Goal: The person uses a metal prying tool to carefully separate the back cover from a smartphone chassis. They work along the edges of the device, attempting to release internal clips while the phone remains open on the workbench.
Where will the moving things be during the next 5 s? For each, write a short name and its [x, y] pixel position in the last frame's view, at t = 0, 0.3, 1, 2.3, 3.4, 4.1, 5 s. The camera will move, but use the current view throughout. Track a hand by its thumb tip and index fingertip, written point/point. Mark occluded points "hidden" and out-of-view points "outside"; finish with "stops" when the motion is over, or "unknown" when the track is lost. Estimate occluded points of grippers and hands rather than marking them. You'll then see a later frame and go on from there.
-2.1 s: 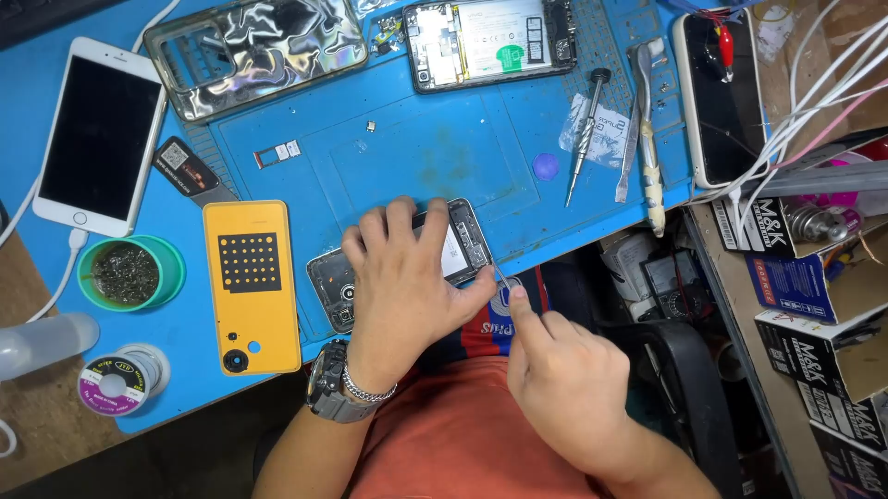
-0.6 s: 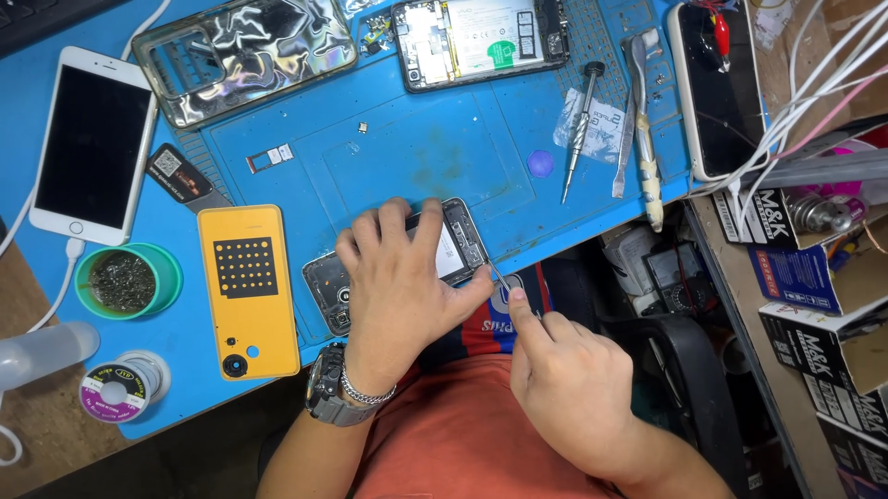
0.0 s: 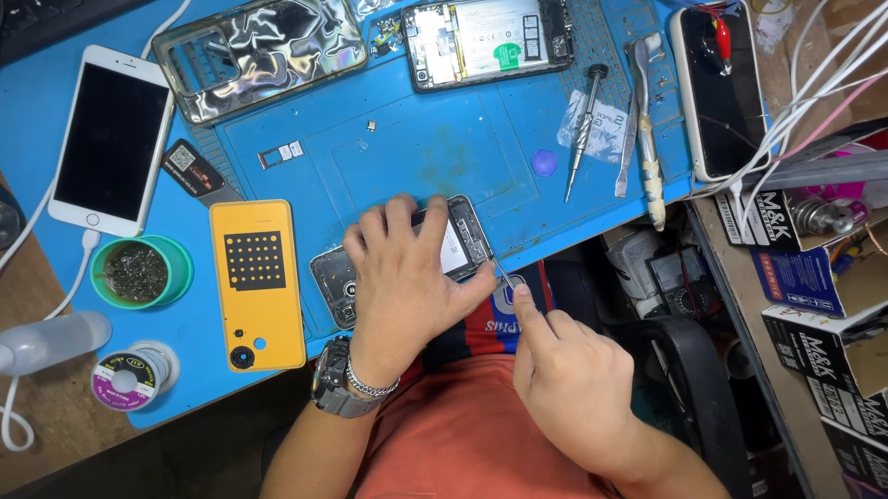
thin metal prying tool: [511, 281] [506, 275] [507, 276] [507, 275] [509, 277] [512, 283] [498, 256]
right hand: [538, 327]/[520, 288] [529, 318]/[515, 280] [532, 318]/[517, 281] [532, 315]/[515, 279] [533, 319]/[518, 279] [536, 330]/[521, 288] [518, 296]/[504, 257]

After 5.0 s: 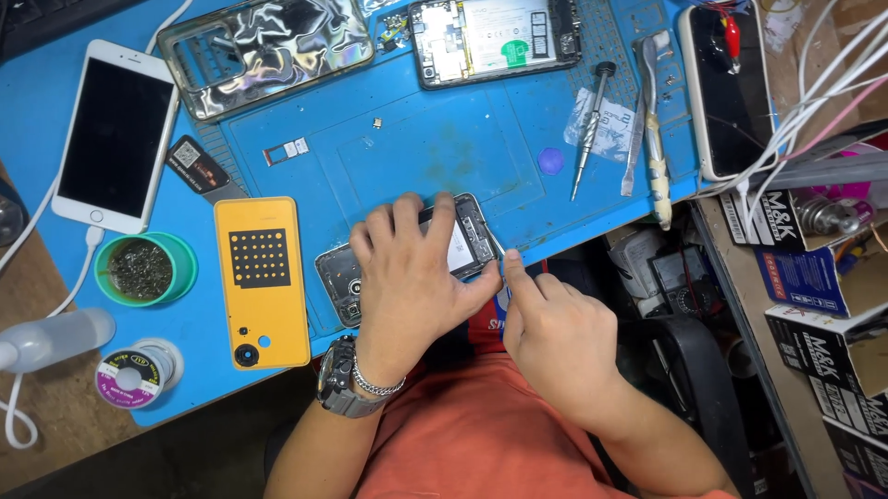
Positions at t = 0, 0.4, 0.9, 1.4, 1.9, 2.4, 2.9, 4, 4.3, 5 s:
thin metal prying tool: [505, 254] [505, 249] [500, 234] [498, 235] [500, 243] [501, 250] [498, 236] [498, 234] [492, 224] [498, 232]
right hand: [524, 294]/[510, 254] [516, 285]/[510, 244] [523, 271]/[503, 230] [520, 271]/[504, 232] [516, 279]/[507, 240] [521, 285]/[507, 246] [514, 279]/[504, 231] [517, 270]/[501, 229] [511, 260]/[494, 220] [520, 272]/[503, 228]

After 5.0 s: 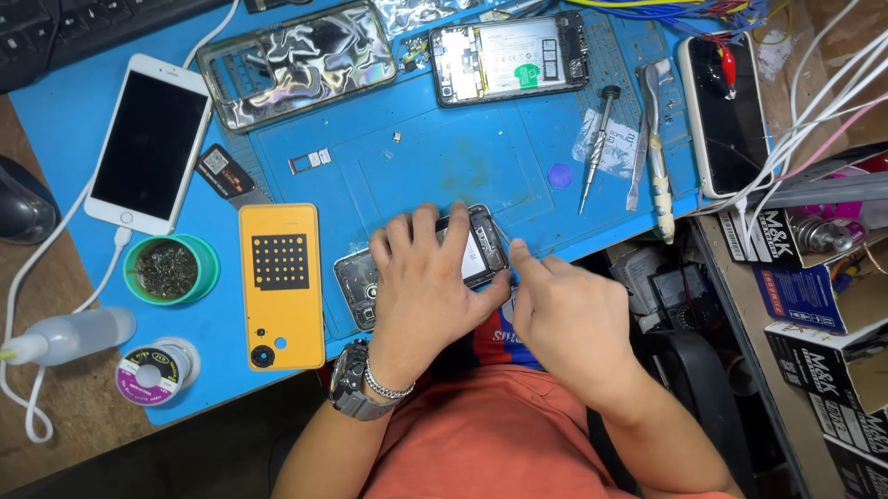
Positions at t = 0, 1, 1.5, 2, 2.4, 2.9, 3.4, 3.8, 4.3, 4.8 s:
black smartphone chassis with white battery label: [422, 268] [429, 246] [429, 237] [423, 236] [432, 244] [430, 240] stops
thin metal prying tool: [511, 243] [552, 281] [531, 288] [526, 276] [521, 253] [530, 284] [527, 275] [519, 274] [518, 273] [507, 260]
left hand: [506, 271]/[459, 210] [435, 306]/[498, 246] [500, 294]/[395, 208] stops
right hand: [532, 281]/[516, 239] [576, 324]/[566, 290] [561, 323]/[534, 294] [558, 295]/[534, 288] [537, 281]/[531, 261] [552, 310]/[536, 289] [562, 300]/[535, 282] [542, 300]/[526, 277] [554, 300]/[525, 275] [542, 281]/[509, 263]

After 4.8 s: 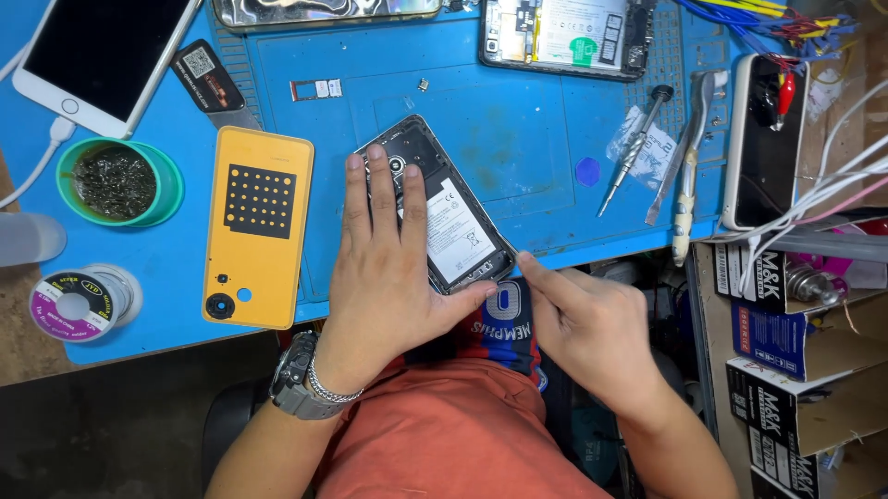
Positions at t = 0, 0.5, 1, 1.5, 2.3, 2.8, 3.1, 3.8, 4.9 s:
thin metal prying tool: [516, 252] [525, 271] [519, 255] [526, 269] [525, 269] [528, 269] [524, 262] [521, 254] [523, 250]
right hand: [547, 281]/[519, 256] [549, 301]/[529, 274] [551, 286]/[525, 261] [553, 301]/[532, 272] [556, 304]/[532, 273] [559, 303]/[534, 272] [556, 294]/[529, 264] [551, 281]/[526, 258] [546, 277]/[527, 255]

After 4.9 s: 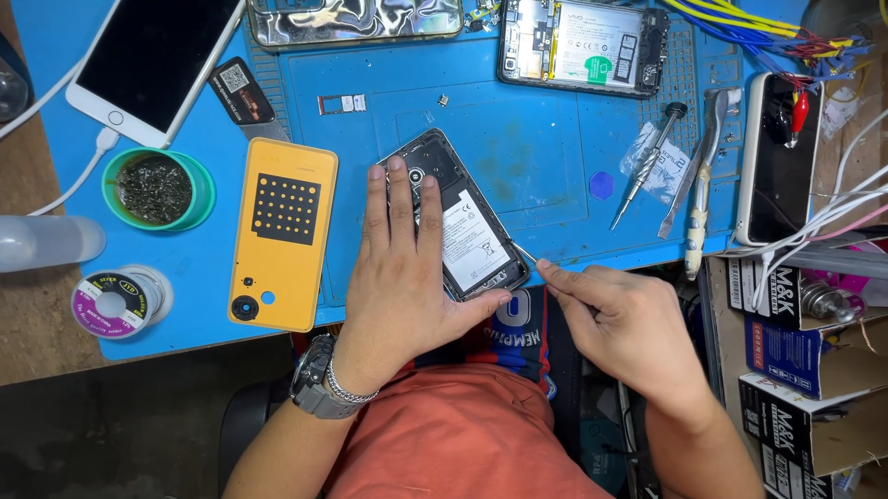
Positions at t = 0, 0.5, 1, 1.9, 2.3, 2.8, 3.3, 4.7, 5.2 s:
right hand: [558, 287]/[539, 265] [559, 284]/[532, 261] [540, 290]/[534, 258] [534, 277]/[545, 243] [552, 270]/[545, 251] [544, 275]/[530, 250] [568, 279]/[556, 250] [558, 296]/[536, 262] [562, 300]/[532, 265]

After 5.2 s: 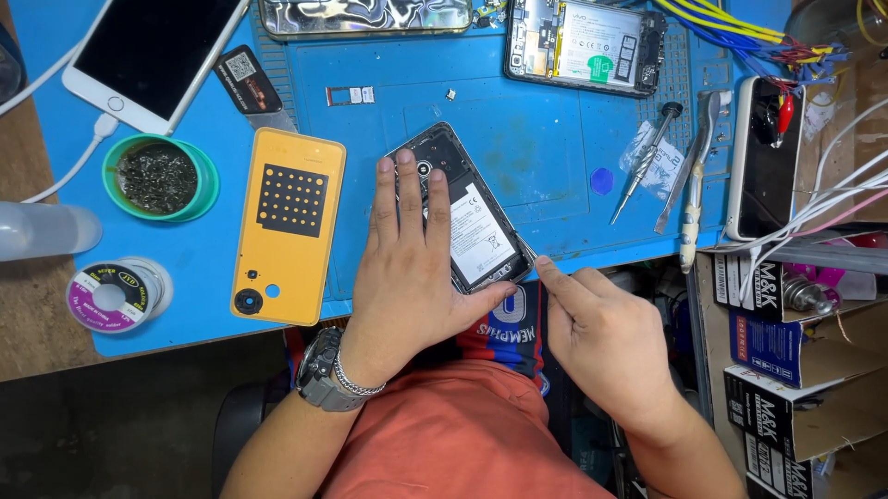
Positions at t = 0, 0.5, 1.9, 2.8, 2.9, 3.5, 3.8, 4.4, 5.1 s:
right hand: [568, 292]/[539, 258] [550, 273]/[528, 243] [558, 297]/[539, 262] [561, 286]/[537, 256] [563, 282]/[537, 255] [554, 285]/[535, 256] [551, 290]/[535, 252] [560, 278]/[532, 248] [553, 289]/[533, 253]

